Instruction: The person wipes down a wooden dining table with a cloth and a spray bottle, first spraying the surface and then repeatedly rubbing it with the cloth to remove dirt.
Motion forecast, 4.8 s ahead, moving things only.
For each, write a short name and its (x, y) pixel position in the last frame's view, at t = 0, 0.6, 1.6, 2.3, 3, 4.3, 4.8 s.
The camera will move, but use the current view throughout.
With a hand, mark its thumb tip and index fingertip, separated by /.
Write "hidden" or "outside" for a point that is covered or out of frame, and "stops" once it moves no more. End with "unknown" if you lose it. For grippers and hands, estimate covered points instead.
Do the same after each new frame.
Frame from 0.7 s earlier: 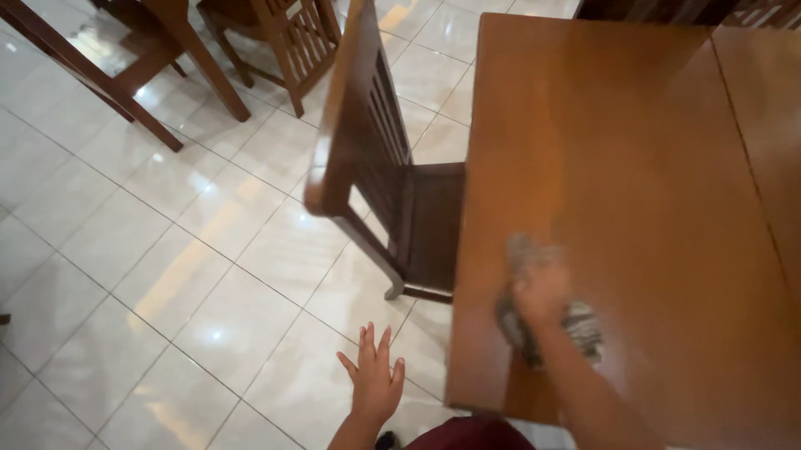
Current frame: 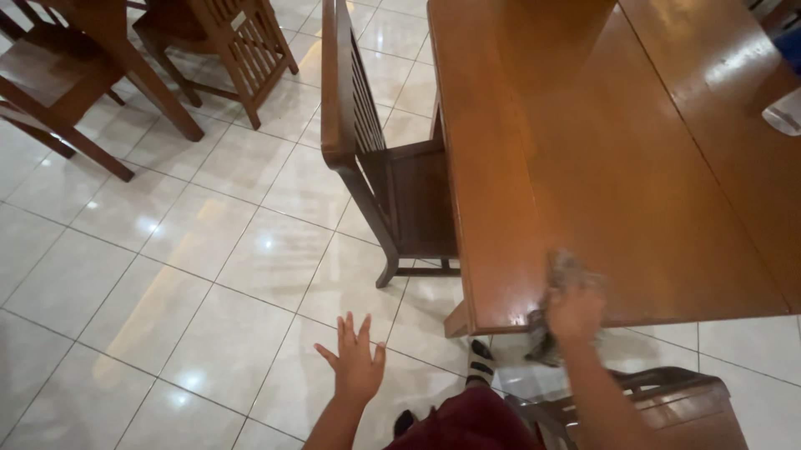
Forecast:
gray checkered cloth: (559, 312) (613, 306) (532, 234) (508, 166) (634, 236) (604, 311) (510, 322)
left hand: (382, 346)/(367, 318) (398, 321)/(387, 295) (481, 219)/(469, 192) (482, 216)/(464, 187) (487, 214)/(473, 189) (377, 350)/(363, 314) (387, 358)/(375, 320)
right hand: (550, 291)/(567, 267) (596, 276)/(601, 260) (514, 218)/(509, 201) (491, 153)/(484, 136) (615, 206)/(624, 196) (588, 283)/(610, 262) (505, 319)/(495, 299)

